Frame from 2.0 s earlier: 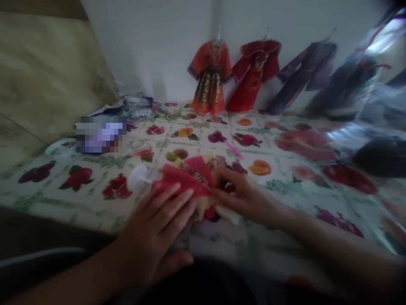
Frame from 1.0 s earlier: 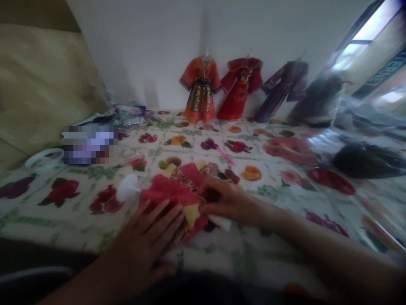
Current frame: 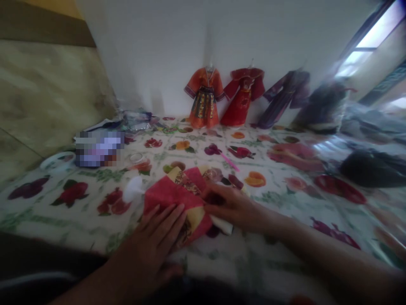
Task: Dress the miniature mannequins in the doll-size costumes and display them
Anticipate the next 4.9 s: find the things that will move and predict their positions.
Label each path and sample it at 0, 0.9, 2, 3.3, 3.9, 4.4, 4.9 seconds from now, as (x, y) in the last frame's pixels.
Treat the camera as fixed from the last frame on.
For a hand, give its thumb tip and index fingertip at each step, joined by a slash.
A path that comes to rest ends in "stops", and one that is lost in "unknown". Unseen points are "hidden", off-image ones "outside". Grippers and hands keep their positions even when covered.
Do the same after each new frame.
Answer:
white mannequin with pink and yellow skirt: (183, 202) (183, 202) (180, 202) (196, 195) (212, 185) (217, 150) (208, 181)
left hand: (180, 257)/(188, 220) (187, 265)/(194, 221) (193, 160)/(196, 154) (208, 179)/(205, 170) (209, 175)/(219, 163) (189, 122)/(195, 120) (179, 122)/(185, 117)
right hand: (204, 208)/(204, 204) (204, 203)/(205, 205) (223, 216)/(206, 190) (207, 164)/(207, 147) (276, 85)/(250, 89) unknown

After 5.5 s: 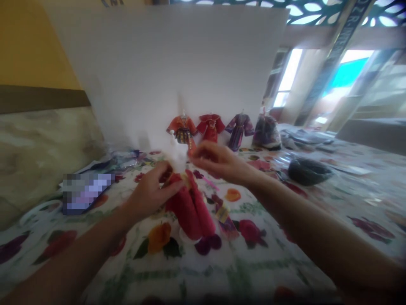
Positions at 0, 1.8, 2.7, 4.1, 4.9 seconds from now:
white mannequin with pink and yellow skirt: (185, 195) (188, 189) (183, 188) (181, 175) (182, 176)
left hand: (185, 181)/(183, 170) (183, 172)/(186, 167) (153, 112)/(161, 118) (177, 154)/(183, 154) (182, 162)/(185, 153)
right hand: (191, 163)/(194, 163) (185, 159)/(186, 145) (178, 158)/(179, 144) (181, 165)/(181, 148) (185, 161)/(183, 147)

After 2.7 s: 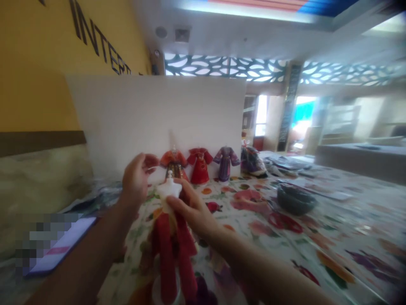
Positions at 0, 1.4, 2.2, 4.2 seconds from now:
white mannequin with pink and yellow skirt: (171, 233) (170, 217) (171, 217) (151, 206)
left hand: (146, 154)/(153, 158) (167, 192)/(173, 192) (172, 201)/(176, 190) (154, 187)/(154, 182)
right hand: (166, 200)/(168, 183) (170, 205)/(170, 187) (174, 202)/(172, 186) (193, 211)/(192, 210)

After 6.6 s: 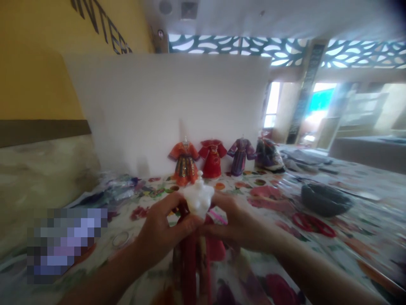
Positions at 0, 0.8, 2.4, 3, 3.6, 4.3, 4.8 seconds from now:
white mannequin with pink and yellow skirt: (197, 240) (199, 240) (194, 222) stops
right hand: (197, 230)/(195, 212) (201, 230)/(202, 214) (217, 232)/(202, 198) (203, 177)/(201, 171) (192, 146)/(193, 139) (184, 139)/(183, 134) (185, 137)/(185, 136)

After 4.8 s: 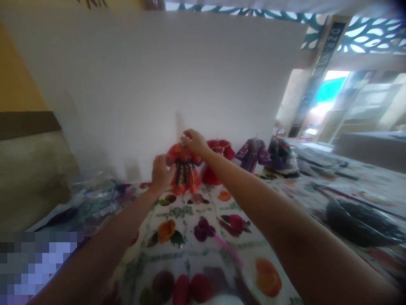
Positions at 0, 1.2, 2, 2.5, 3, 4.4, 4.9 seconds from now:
mannequin in orange and black costume: (184, 168) (190, 164) (248, 183) (337, 250) outside (370, 285) (356, 285)
left hand: (172, 164)/(172, 160) (166, 155)/(167, 152) (178, 158)/(179, 151) unknown
right hand: (183, 138)/(183, 134) (188, 128)/(189, 133) (254, 130)/(254, 136) (357, 165)/(350, 174) outside outside outside/(398, 200)

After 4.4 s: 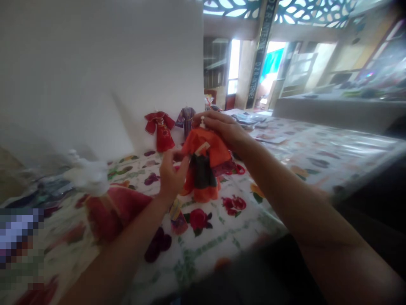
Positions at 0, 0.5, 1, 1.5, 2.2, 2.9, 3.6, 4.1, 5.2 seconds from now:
mannequin in orange and black costume: (203, 163) (199, 165) (196, 166) (194, 167) (196, 168) (201, 167) (204, 168) (201, 167) (200, 167)
left hand: (186, 157)/(184, 155) (187, 161)/(187, 159) (186, 160)/(188, 160) (186, 159)/(188, 159) (183, 155)/(183, 155) (195, 154)/(197, 154) (199, 159)/(201, 156) (188, 156)/(188, 155) (194, 153)/(195, 151)
right hand: (203, 120)/(196, 119) (194, 138)/(197, 117) (190, 152)/(198, 112) (191, 152)/(196, 111) (196, 152)/(197, 111) (204, 138)/(193, 114) (195, 144)/(200, 120) (201, 151)/(202, 122) (195, 156)/(202, 118)

